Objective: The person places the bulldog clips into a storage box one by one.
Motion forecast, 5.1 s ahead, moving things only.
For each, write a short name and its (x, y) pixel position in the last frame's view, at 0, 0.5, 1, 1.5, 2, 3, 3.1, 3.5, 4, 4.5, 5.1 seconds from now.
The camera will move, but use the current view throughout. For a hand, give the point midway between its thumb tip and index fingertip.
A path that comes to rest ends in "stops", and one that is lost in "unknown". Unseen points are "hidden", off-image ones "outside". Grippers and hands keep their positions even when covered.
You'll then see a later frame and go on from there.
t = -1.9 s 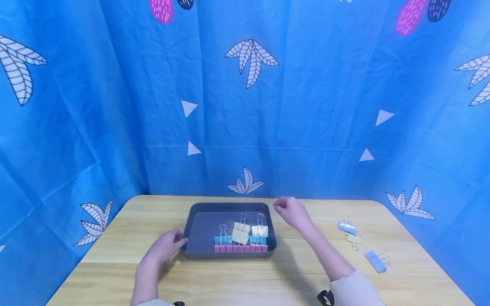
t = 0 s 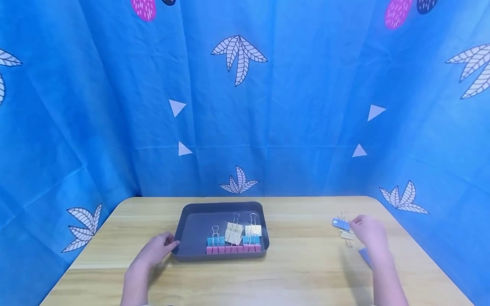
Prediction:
pale yellow bulldog clip: (348, 235) (348, 235) (341, 240) (340, 245) (341, 247) (343, 245) (343, 245) (341, 240) (333, 233) (320, 230) (307, 224)
right hand: (350, 223) (349, 233) (347, 237) (349, 247) (345, 244) (346, 241) (346, 240) (343, 236) (334, 229) (322, 228) (309, 223)

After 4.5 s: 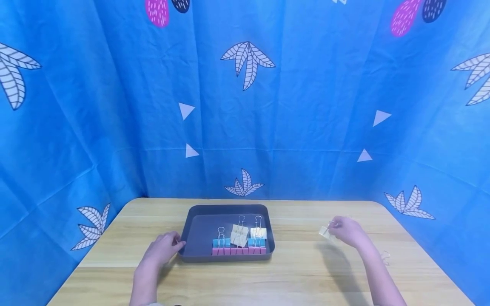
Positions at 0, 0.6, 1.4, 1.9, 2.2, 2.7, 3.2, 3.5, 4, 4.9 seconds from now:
pale yellow bulldog clip: (326, 233) (313, 227) (295, 224) (284, 222) (278, 221) (270, 218) (262, 217) (256, 216) (243, 216) (226, 224)
right hand: (328, 231) (315, 226) (296, 223) (284, 220) (279, 220) (270, 217) (261, 215) (255, 214) (242, 214) (224, 221)

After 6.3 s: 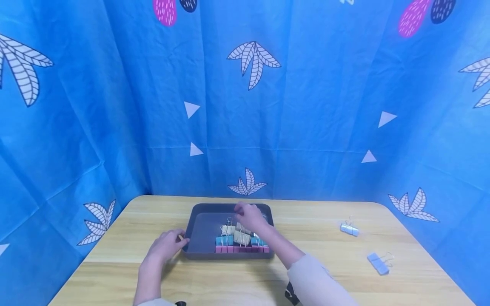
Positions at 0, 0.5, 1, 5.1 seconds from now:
right hand: (232, 214) (251, 211) (282, 210) unknown

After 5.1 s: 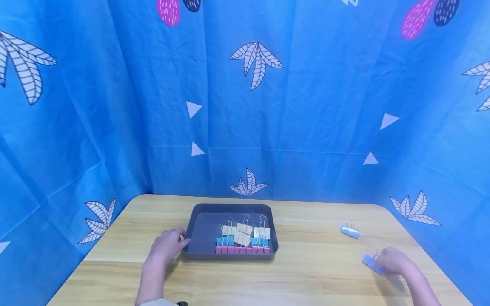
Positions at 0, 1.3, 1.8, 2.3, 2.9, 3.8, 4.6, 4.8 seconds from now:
blue bulldog clip: hidden hidden hidden (364, 254) (351, 243) (332, 233) (315, 227) (311, 226)

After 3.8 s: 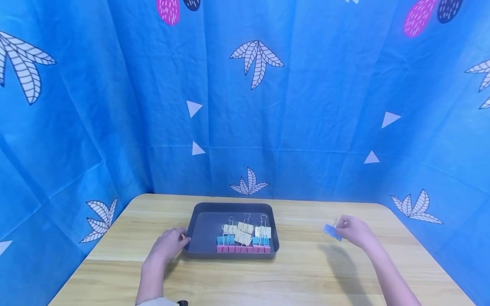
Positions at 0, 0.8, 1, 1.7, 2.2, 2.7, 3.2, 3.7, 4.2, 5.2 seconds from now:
blue bulldog clip: (333, 232) (316, 226) (312, 224) (293, 217) (288, 215) (279, 214) (271, 210) (263, 212) (261, 218) (264, 224)
right hand: (335, 232) (318, 226) (313, 225) (294, 216) (288, 214) (279, 212) (271, 209) (262, 210) stops

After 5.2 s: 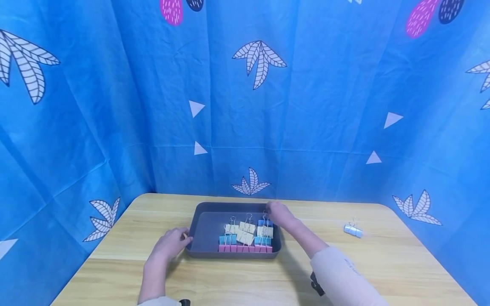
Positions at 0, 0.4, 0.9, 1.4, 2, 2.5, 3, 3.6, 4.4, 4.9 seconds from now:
blue bulldog clip: (353, 230) (353, 230) (353, 230) (353, 230) (353, 230) (352, 230) (350, 230) (346, 228) (339, 223) (331, 221)
right hand: (265, 213) (280, 205) (330, 203) (372, 218) (361, 228) (352, 229) (352, 228) (348, 226) (340, 220) (332, 218)

